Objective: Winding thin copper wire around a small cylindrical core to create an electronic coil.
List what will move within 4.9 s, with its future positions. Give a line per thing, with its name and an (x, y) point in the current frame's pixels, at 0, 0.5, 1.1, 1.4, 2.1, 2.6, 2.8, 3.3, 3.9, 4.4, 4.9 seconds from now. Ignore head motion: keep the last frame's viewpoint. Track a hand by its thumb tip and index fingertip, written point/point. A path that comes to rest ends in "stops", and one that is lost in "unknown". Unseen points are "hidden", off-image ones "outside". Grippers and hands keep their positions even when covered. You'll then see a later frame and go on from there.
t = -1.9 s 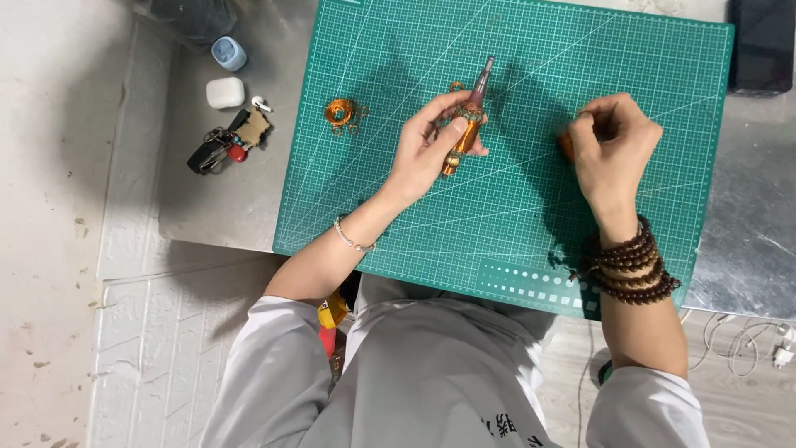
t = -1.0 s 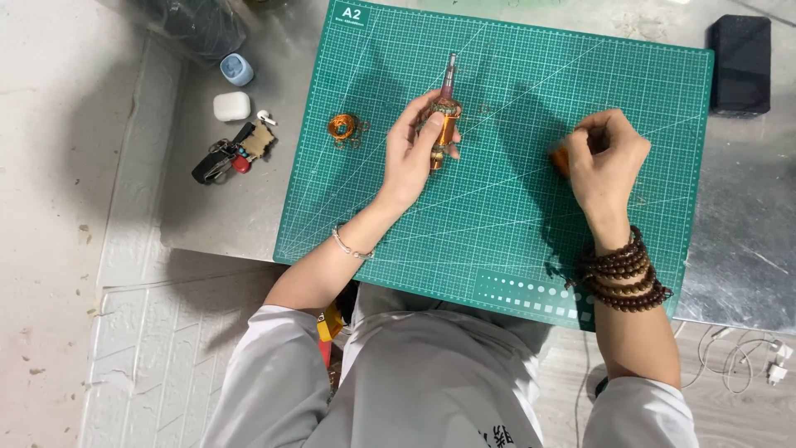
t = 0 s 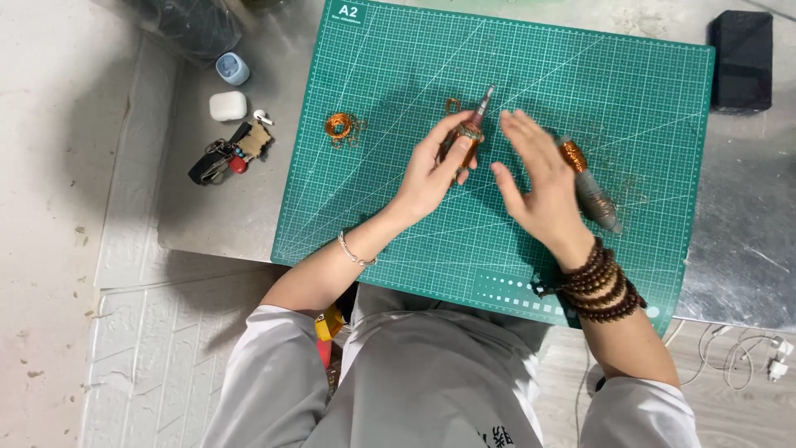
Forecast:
copper-wound core with pointed metal tip: (470, 134) (477, 144) (475, 150) (468, 149) (452, 151) (453, 151) (455, 150) (470, 141) (469, 146) (479, 151) (476, 148)
left hand: (464, 145)/(473, 117) (470, 152)/(480, 125) (467, 145)/(489, 127) (483, 169)/(487, 138) (482, 163)/(480, 158) (480, 164)/(478, 163) (470, 155)/(486, 145) (465, 141)/(482, 110) (465, 148)/(482, 131) (470, 146)/(492, 129) (465, 143)/(483, 133)
right hand: (494, 163)/(496, 124) (485, 161)/(492, 129) (495, 155)/(494, 159) (489, 160)/(487, 164) (490, 160)/(487, 165) (492, 161)/(489, 165) (496, 159)/(492, 162) (504, 156)/(505, 155) (494, 159)/(492, 159) stops

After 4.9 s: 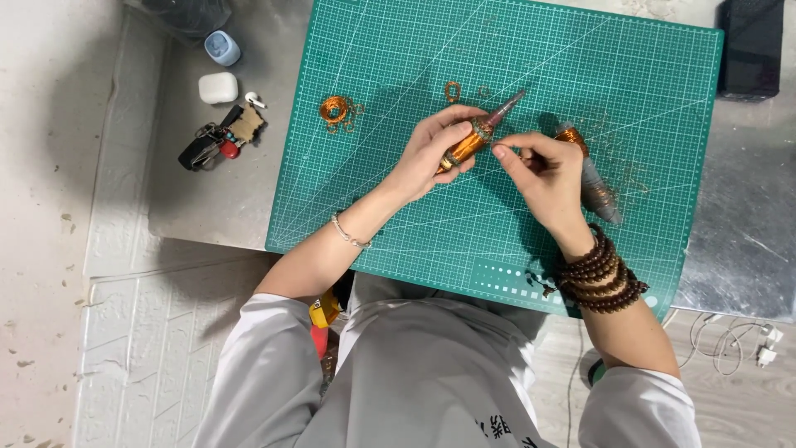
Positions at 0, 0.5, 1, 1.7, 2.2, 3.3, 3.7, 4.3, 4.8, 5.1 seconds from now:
left hand: (467, 128)/(485, 118) (471, 133)/(487, 117) (477, 141)/(491, 124) (481, 139)/(500, 129) (479, 137)/(501, 132) (475, 135)/(500, 128) (478, 134)/(499, 137) (488, 142)/(497, 126) (484, 140)/(498, 129) (476, 133)/(494, 124)

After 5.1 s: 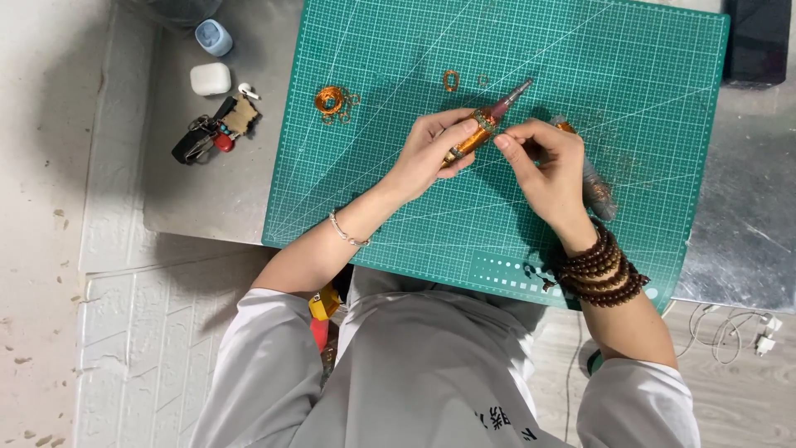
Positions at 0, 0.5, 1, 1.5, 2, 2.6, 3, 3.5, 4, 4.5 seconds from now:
left hand: (475, 123)/(494, 114) (473, 125)/(494, 126) (486, 136)/(492, 115) (473, 122)/(495, 119) (471, 122)/(495, 125) (488, 141)/(498, 124) (478, 125)/(497, 128) (474, 118)/(498, 121) (479, 129)/(500, 117) (486, 140)/(498, 126)

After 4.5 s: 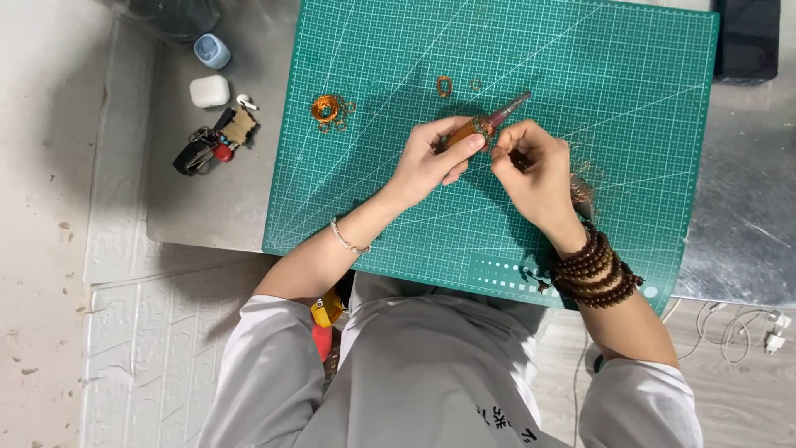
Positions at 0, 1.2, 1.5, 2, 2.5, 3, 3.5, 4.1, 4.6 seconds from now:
copper-wound core with pointed metal tip: (478, 131) (464, 124) (445, 112) (419, 102) (368, 79) (342, 66) (344, 61) (462, 125) (453, 113)
gray tube spool of copper wire: (566, 185) (557, 184) (560, 179) (565, 172) hidden hidden hidden (620, 166) (620, 166)
left hand: (479, 143)/(490, 128) (460, 132)/(477, 117) (441, 121)/(461, 112) (414, 112)/(438, 96) (361, 84)/(392, 70) (330, 73)/(368, 57) (339, 65)/(367, 46) (462, 139)/(471, 118) (454, 126)/(464, 105)
right hand: (495, 147)/(497, 152) (528, 138)/(524, 143) (530, 136)/(526, 141) (542, 127)/(539, 136) (578, 109)/(574, 118) (609, 94)/(608, 115) (601, 95)/(608, 85) (479, 151)/(481, 103) (484, 144)/(483, 144)

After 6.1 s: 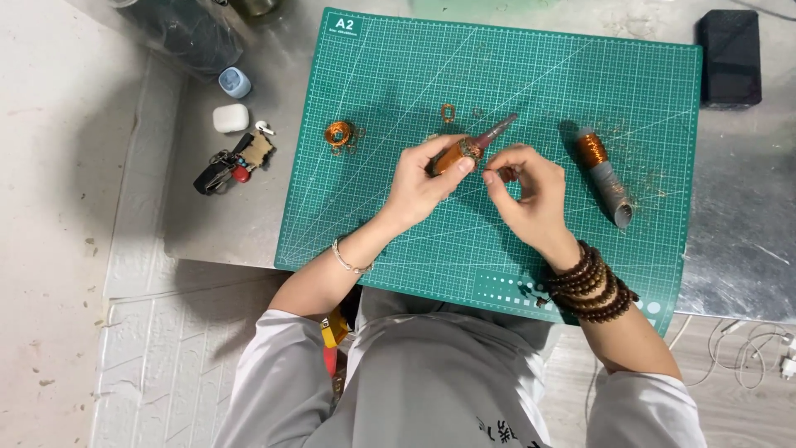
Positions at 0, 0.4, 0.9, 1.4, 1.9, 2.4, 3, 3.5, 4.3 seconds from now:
copper-wound core with pointed metal tip: (468, 149) (466, 150) (441, 130) (404, 112) (409, 113) (468, 144) (469, 145) (476, 153) (476, 153)
left hand: (469, 163)/(477, 144) (469, 162)/(480, 144) (439, 140)/(452, 125) (401, 118)/(420, 105) (411, 118)/(424, 106) (473, 156)/(479, 137) (467, 153)/(480, 139) (463, 150)/(485, 148) (466, 151)/(485, 145)
right hand: (484, 171)/(486, 167) (494, 179)/(497, 182) (521, 162)/(521, 168) (543, 148)/(543, 152) (541, 142)/(548, 130) (480, 170)/(488, 127) (483, 165)/(478, 166) (485, 162)/(486, 161) (485, 164)/(486, 168)

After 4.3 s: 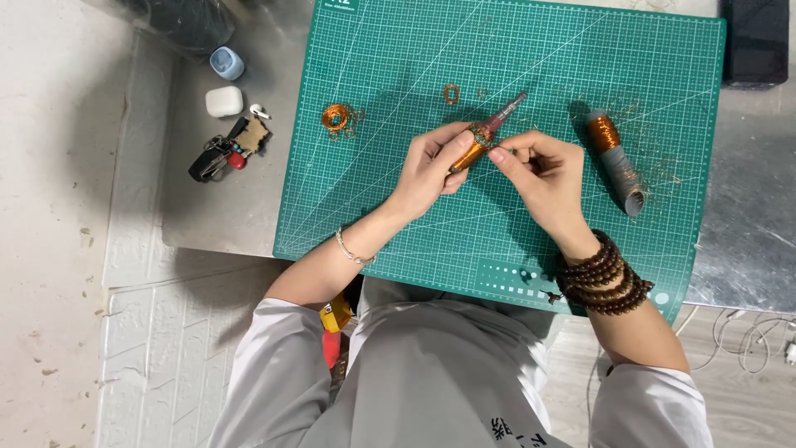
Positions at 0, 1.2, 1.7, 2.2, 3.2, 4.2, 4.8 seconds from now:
left hand: (469, 136)/(489, 129) (476, 141)/(495, 129) (479, 148)/(490, 130) (478, 142)/(494, 141) (484, 143)/(499, 131) (485, 150)/(499, 137) (476, 145)/(496, 137)

